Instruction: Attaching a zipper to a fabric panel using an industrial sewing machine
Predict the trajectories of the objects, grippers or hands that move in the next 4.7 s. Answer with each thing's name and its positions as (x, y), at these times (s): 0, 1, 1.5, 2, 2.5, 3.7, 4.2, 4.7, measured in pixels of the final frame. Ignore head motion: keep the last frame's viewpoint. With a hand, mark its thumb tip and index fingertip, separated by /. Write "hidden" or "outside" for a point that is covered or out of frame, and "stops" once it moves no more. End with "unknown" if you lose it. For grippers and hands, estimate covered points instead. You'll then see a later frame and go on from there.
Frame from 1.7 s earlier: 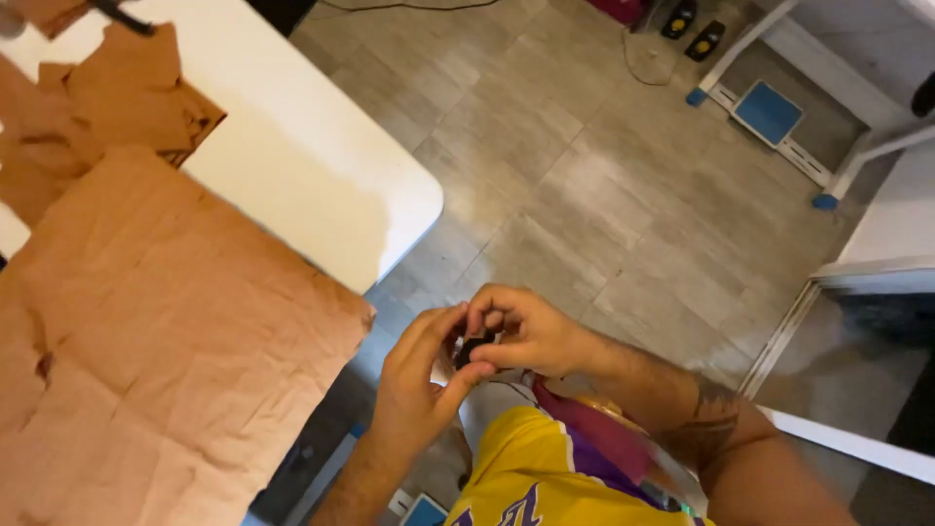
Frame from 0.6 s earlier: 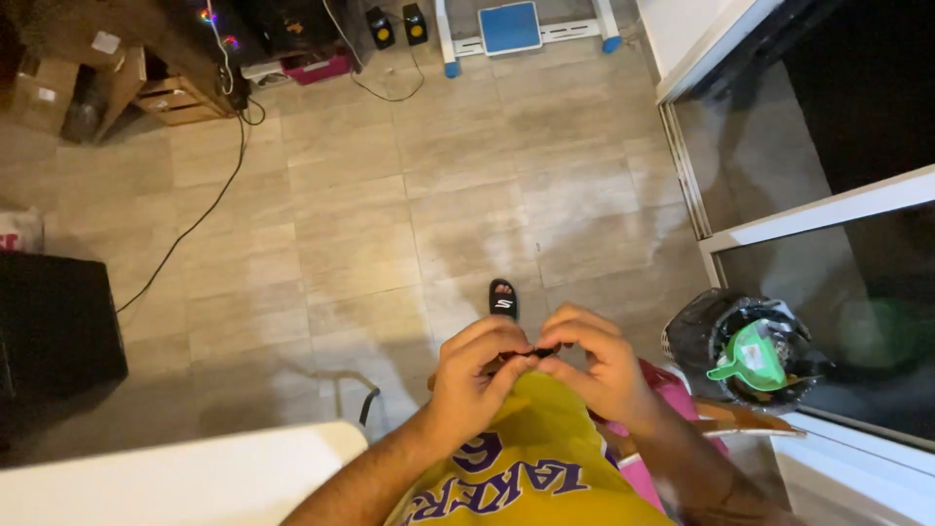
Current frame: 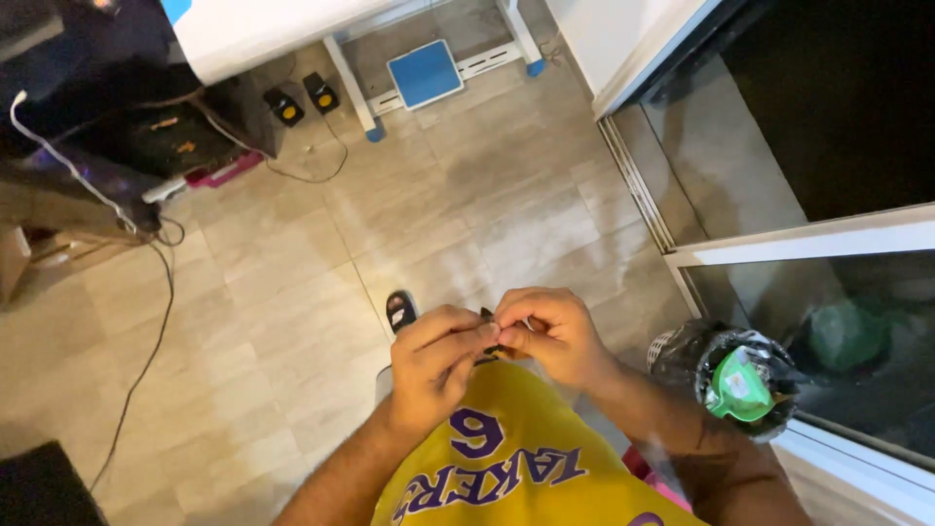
orange fabric panel with black zipper: (491, 333) outside outside outside outside outside outside outside
left hand: (484, 335)/(500, 335) outside outside outside outside outside outside outside
right hand: (486, 334)/(493, 336) outside outside outside outside outside outside outside

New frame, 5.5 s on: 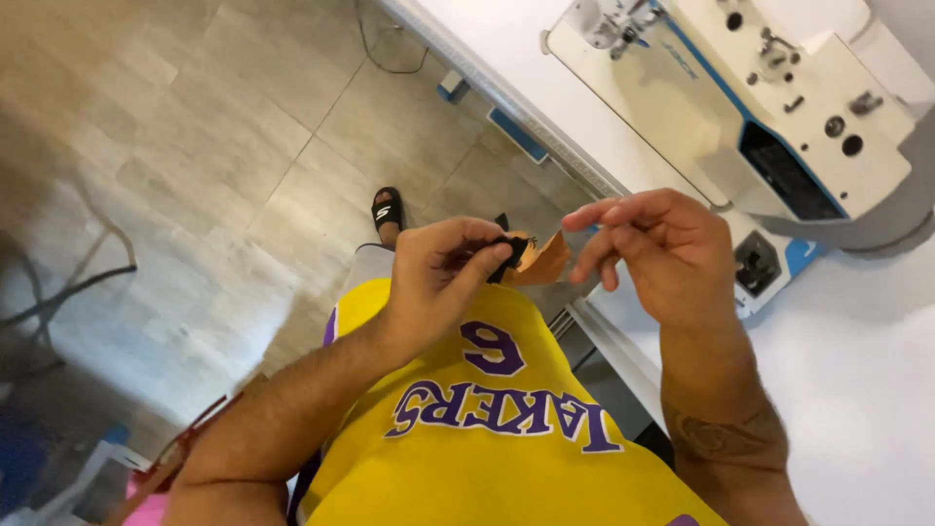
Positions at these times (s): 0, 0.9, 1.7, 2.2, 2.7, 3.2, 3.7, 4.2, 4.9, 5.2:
orange fabric panel with black zipper: (535, 259) outside outside outside outside outside outside outside outside outside
left hand: (512, 239)/(507, 236) outside outside outside outside outside outside outside outside outside
right hand: (616, 230)/(612, 219) outside outside outside outside outside outside outside outside outside

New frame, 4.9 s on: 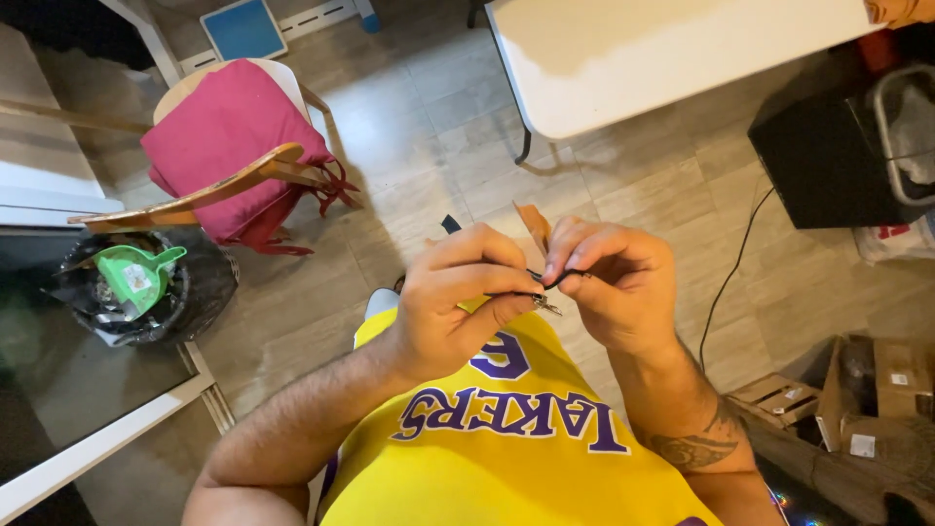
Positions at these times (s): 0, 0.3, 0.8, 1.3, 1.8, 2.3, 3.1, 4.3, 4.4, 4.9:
orange fabric panel with black zipper: (535, 234) (526, 242) (519, 273) (538, 281) (530, 265) (519, 207) (562, 231) (549, 269) stops
small metal zipper slider: (542, 301) (531, 280) (528, 300) (527, 296) (530, 270) (536, 269) (555, 277) (546, 312) (546, 310) (544, 304)
left hand: (540, 291)/(537, 290) (522, 274)/(519, 273) (511, 293)/(522, 290) (513, 287)/(516, 293) (521, 264)/(522, 261) (530, 257)/(536, 259) (550, 255)/(552, 261) (534, 298)/(535, 301) stops
right hand: (553, 283)/(571, 272) (543, 285)/(565, 263) (546, 300)/(538, 305) (535, 293)/(539, 275) (536, 272)/(543, 270) (536, 264)/(547, 213) (569, 267)/(577, 252) (553, 295)/(545, 300) (554, 293)/(545, 299) (548, 298)/(535, 286)

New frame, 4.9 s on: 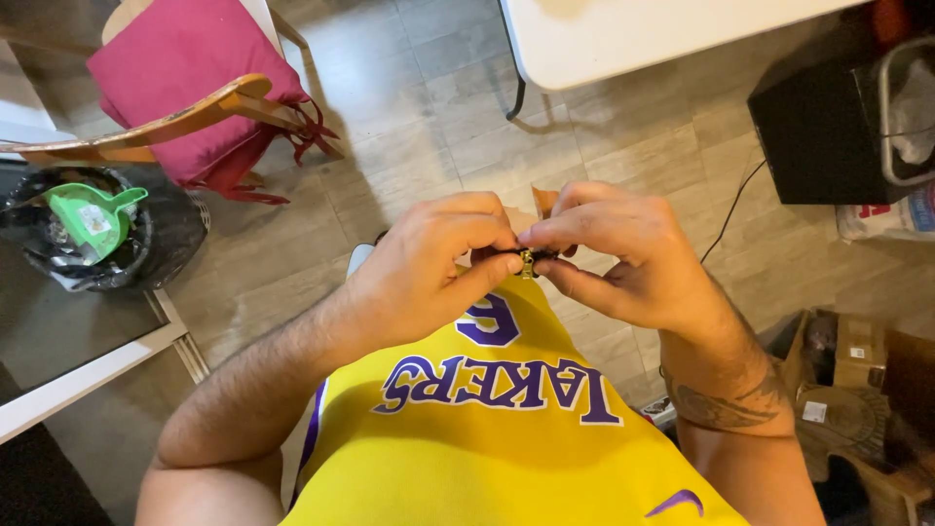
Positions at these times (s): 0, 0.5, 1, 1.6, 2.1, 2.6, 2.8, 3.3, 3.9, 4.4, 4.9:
orange fabric panel with black zipper: (532, 219) (523, 216) (529, 220) (522, 215) (528, 216) (522, 215) (526, 209) (527, 203) (518, 196) (518, 193) (535, 176)
small metal zipper slider: (526, 263) (525, 271) (522, 274) (524, 273) (524, 265) (526, 264) (527, 258) (528, 252) (526, 255) (525, 251) (530, 207)
left hand: (516, 256)/(513, 261) (516, 263)/(509, 272) (513, 267)/(507, 276) (519, 265)/(508, 272) (523, 256)/(510, 269) (524, 253)/(511, 265) (525, 253)/(510, 262) (520, 249)/(515, 262) (515, 252)/(503, 268) (525, 238)/(515, 256) (517, 208)/(529, 183)
right hand: (531, 257)/(517, 242) (531, 258)/(523, 254) (529, 265)/(521, 259) (529, 267)/(529, 265) (529, 268)/(533, 246) (526, 258)/(526, 250) (529, 254)/(528, 245) (535, 246)/(537, 229) (530, 245)/(520, 234) (526, 240)/(526, 240) (538, 202)/(537, 196)

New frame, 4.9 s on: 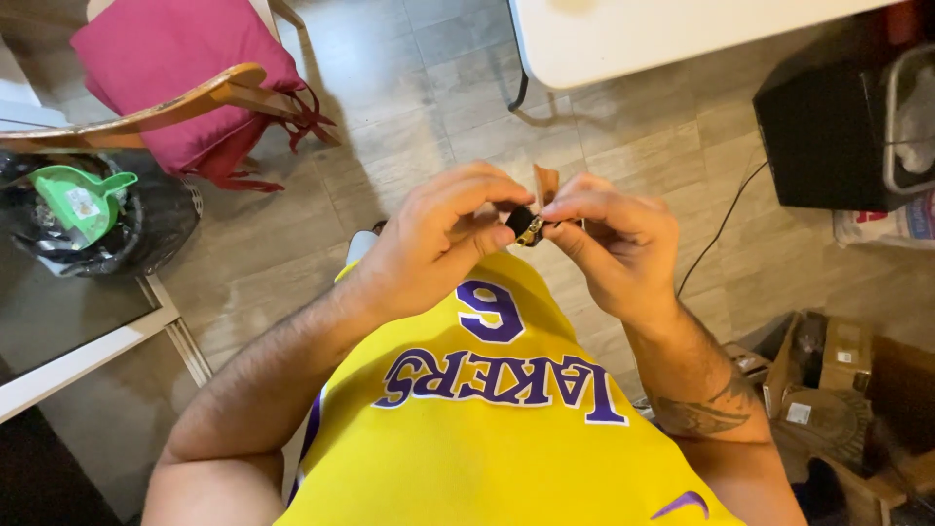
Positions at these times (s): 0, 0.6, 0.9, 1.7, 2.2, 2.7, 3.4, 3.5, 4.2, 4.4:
orange fabric panel with black zipper: (538, 197) (511, 243) (477, 178) (499, 200) (497, 213) (550, 236) (561, 196) (568, 187) (599, 175) (597, 175)
small metal zipper slider: (532, 229) (537, 237) (544, 233) (557, 248) hidden hidden (509, 219) (521, 202) (571, 180) (579, 183)
left hand: (518, 231)/(532, 204) (528, 223)/(536, 180) (550, 240)/(559, 198) (553, 249)/(576, 189) (553, 268)/(584, 222) (525, 246)/(546, 188) (503, 232)/(491, 174) (471, 200)/(459, 160) (560, 175)/(560, 187) (568, 175)/(571, 180)
right hand: (540, 224)/(539, 218) (538, 245)/(535, 225) (542, 236)/(544, 227) (553, 253)/(557, 239) (569, 263)/(572, 267) (645, 239)/(651, 238) (744, 152)/(757, 135) (728, 150)/(741, 135) (711, 167)/(721, 147) (715, 168)/(724, 147)

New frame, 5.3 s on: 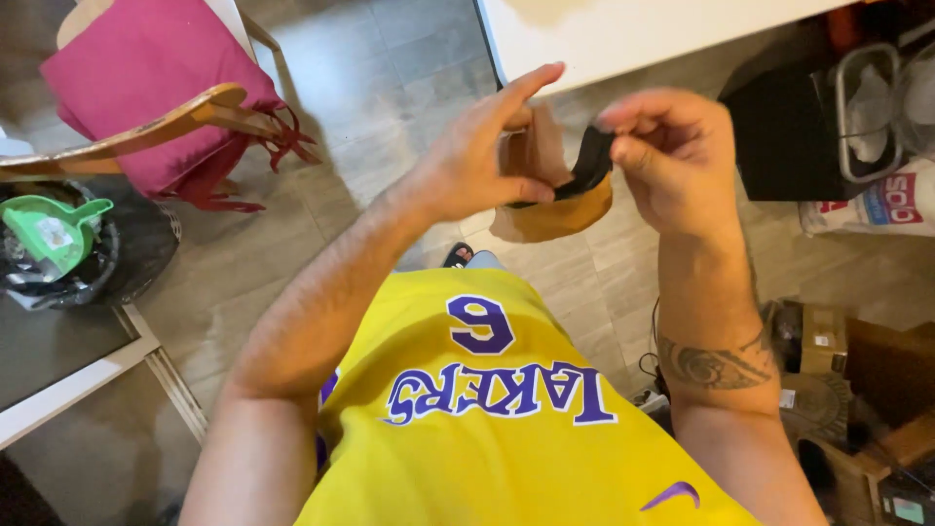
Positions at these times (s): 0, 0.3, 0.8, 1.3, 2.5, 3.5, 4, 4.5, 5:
orange fabric panel with black zipper: (552, 190) (506, 119) (466, 110) (427, 101) (473, 137) outside outside stops
left hand: (555, 199)/(561, 67) (510, 94)/(502, 85) (474, 71)/(466, 78) (428, 58)/(411, 39) (386, 204)/(384, 192) outside (449, 33)/(449, 18) outside outside
right hand: (610, 152)/(612, 116) (606, 134)/(604, 137) (461, 162)/(463, 158) (483, 174)/(502, 142) (582, 181)/(527, 133) outside (612, 78)/(616, 68) (616, 14)/outside (602, 46)/(601, 34)

